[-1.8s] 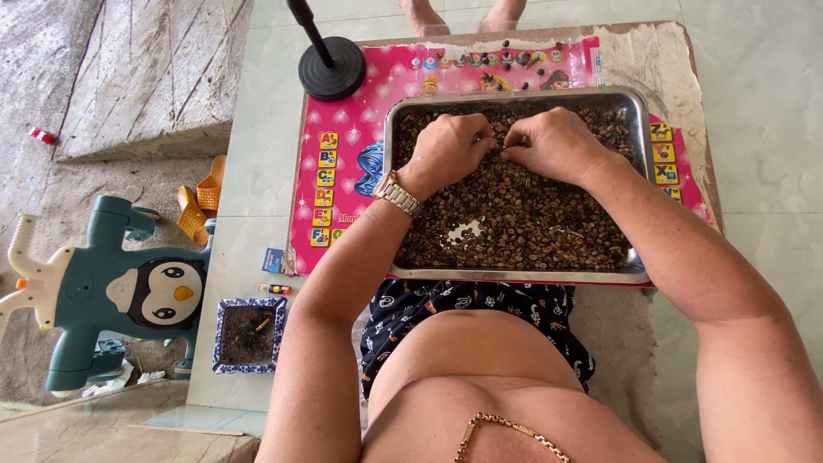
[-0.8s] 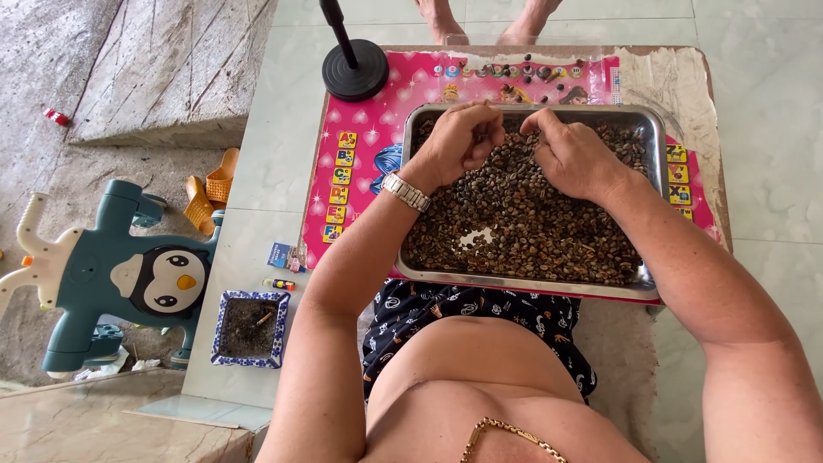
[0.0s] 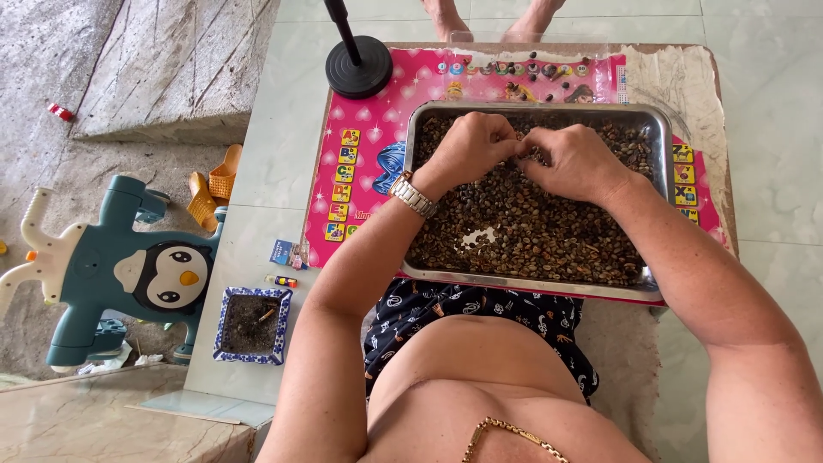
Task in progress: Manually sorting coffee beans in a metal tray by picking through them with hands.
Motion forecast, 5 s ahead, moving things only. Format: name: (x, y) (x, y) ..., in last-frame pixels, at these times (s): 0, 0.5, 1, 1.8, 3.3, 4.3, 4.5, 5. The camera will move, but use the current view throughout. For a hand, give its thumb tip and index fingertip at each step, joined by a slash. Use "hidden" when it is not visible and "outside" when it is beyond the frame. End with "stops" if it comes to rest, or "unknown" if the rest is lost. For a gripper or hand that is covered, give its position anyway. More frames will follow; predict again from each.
pile of brown coffee beans: (527, 212) (527, 212) (527, 212) (527, 207) (527, 195) stops
left hand: (515, 151)/(509, 151) (475, 158)/(467, 164) (511, 115)/(501, 129) (476, 228)/(474, 201) (499, 154)/(494, 167) (492, 136)/(510, 141) (501, 142)/(509, 145) (489, 145)/(487, 149)
right hand: (529, 163)/(526, 155) (528, 166)/(538, 167) (555, 98)/(547, 125) (537, 236)/(525, 198) (522, 181)/(525, 171) (533, 159)/(538, 154) (543, 173)/(536, 164) (518, 145)/(518, 137)

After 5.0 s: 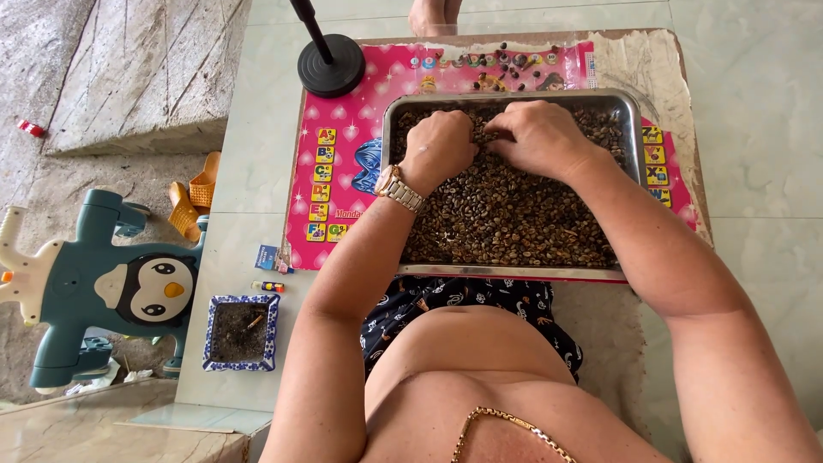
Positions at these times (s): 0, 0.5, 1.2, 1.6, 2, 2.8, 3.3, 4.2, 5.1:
left hand: (463, 145)/(461, 148) (453, 163)/(453, 167) (485, 51)/(488, 54) (440, 235)/(454, 185) (475, 180)/(489, 158) (491, 227)/(497, 234) (444, 146)/(455, 155) (458, 114)/(469, 115) (475, 105)/(474, 113)
right hand: (491, 143)/(491, 135) (506, 148)/(510, 153) (517, 50)/(521, 53) (561, 242)/(553, 169) (512, 188)/(507, 156) (515, 219)/(508, 218) (549, 159)/(538, 146) (488, 138)/(489, 134) (500, 134)/(501, 130)

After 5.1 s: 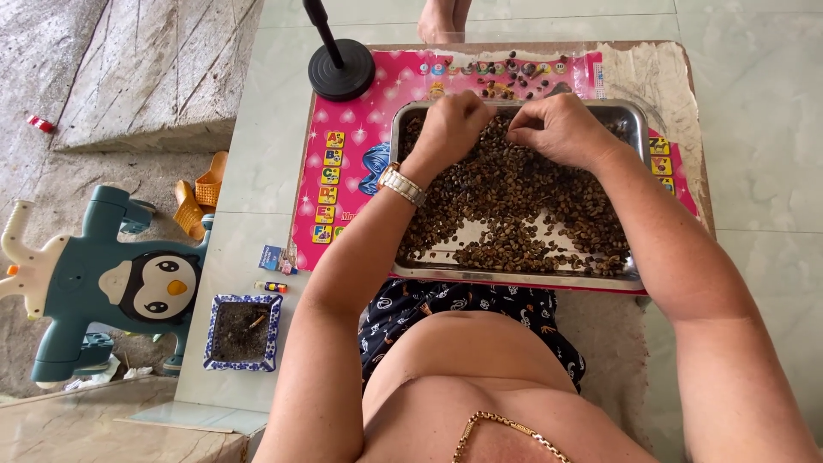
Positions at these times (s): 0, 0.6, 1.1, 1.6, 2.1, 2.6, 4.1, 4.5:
left hand: (486, 111)/(484, 119) (489, 132)/(490, 131) (488, 123)/(493, 119) (489, 154)/(478, 155) (491, 152)/(481, 153) (444, 133)/(448, 133) (412, 168)/(411, 163) (430, 112)/(438, 126)
right hand: (510, 140)/(511, 136) (514, 127)/(513, 121) (506, 152)/(511, 142) (506, 159)/(507, 157) (510, 169)/(508, 166) (508, 166)/(506, 164) (450, 162)/(459, 162) (485, 125)/(484, 128)

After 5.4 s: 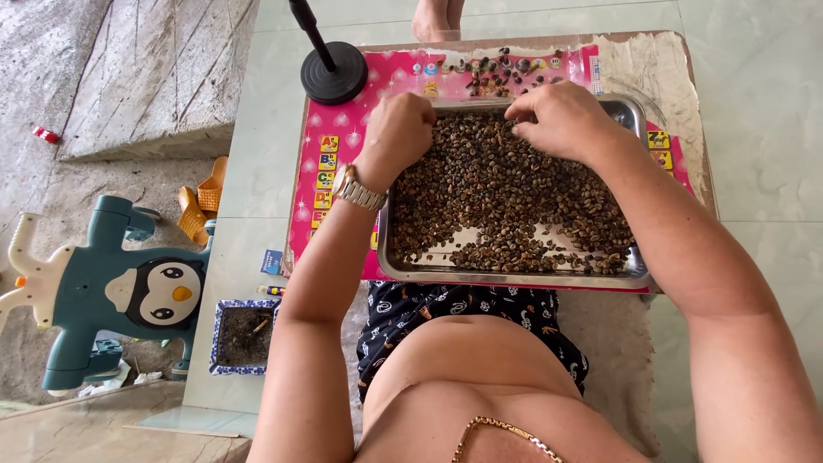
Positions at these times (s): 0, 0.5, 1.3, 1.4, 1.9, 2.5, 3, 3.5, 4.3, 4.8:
left hand: (422, 124)/(437, 126) (431, 135)/(434, 135) (425, 130)/(424, 136) (429, 133)/(431, 139) (493, 143)/(494, 134) (479, 142)/(482, 141) (473, 144)/(479, 137) (444, 170)/(435, 171) (435, 92)/(435, 117) (486, 32)/(485, 57)
right hand: (518, 129)/(506, 117) (500, 154)/(500, 156) (506, 121)/(495, 116) (502, 123)/(493, 119) (515, 142)/(511, 133) (515, 122)/(512, 131) (504, 148)/(501, 139) (492, 126)/(492, 132) (490, 152)/(487, 157) (519, 73)/(517, 86)

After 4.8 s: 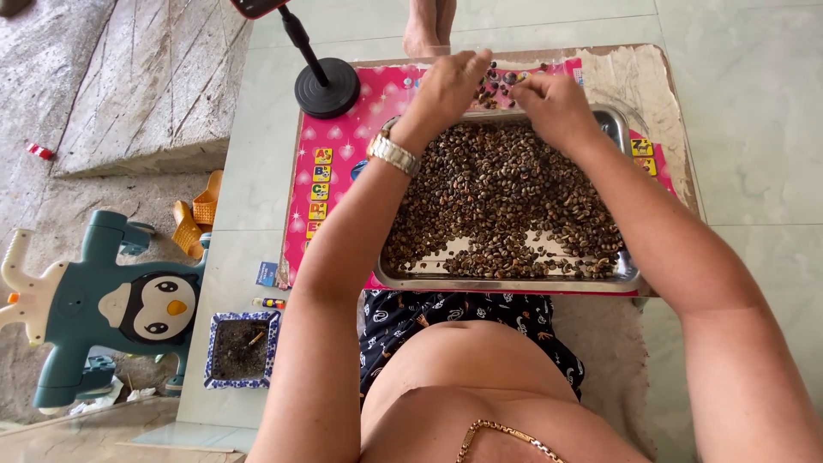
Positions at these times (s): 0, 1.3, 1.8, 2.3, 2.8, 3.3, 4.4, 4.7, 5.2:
left hand: (483, 52)/(482, 75) (459, 168)/(463, 162) (452, 172)/(458, 166) (449, 195)/(446, 198) (466, 138)/(472, 140) (468, 150)/(472, 145) (474, 198)/(466, 202) (467, 198)/(464, 202) (478, 207)/(474, 203)
right hand: (515, 91)/(514, 103) (513, 148)/(505, 144) (513, 175)/(512, 175) (491, 134)/(487, 139) (510, 147)/(513, 146) (509, 138)/(497, 143) (501, 167)/(494, 164) (507, 159)/(498, 157) (510, 171)/(500, 168)

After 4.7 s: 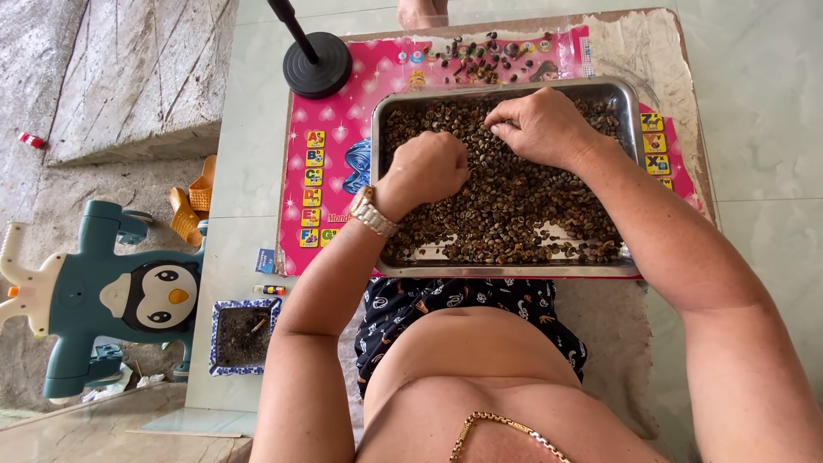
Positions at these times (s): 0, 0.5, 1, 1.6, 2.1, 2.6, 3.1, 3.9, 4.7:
left hand: (459, 171)/(457, 176) (471, 181)/(467, 177) (454, 127)/(466, 137) (474, 160)/(476, 161) (478, 150)/(482, 149) (447, 185)/(444, 181) (444, 188)/(445, 185) (460, 141)/(460, 147) (436, 137)/(437, 131)
right hand: (500, 128)/(491, 127) (504, 140)/(493, 139) (506, 159)/(508, 163) (511, 113)/(513, 120) (518, 142)/(508, 139) (497, 139)/(503, 140) (495, 160)/(494, 157) (496, 151)/(502, 157) (571, 123)/(558, 103)

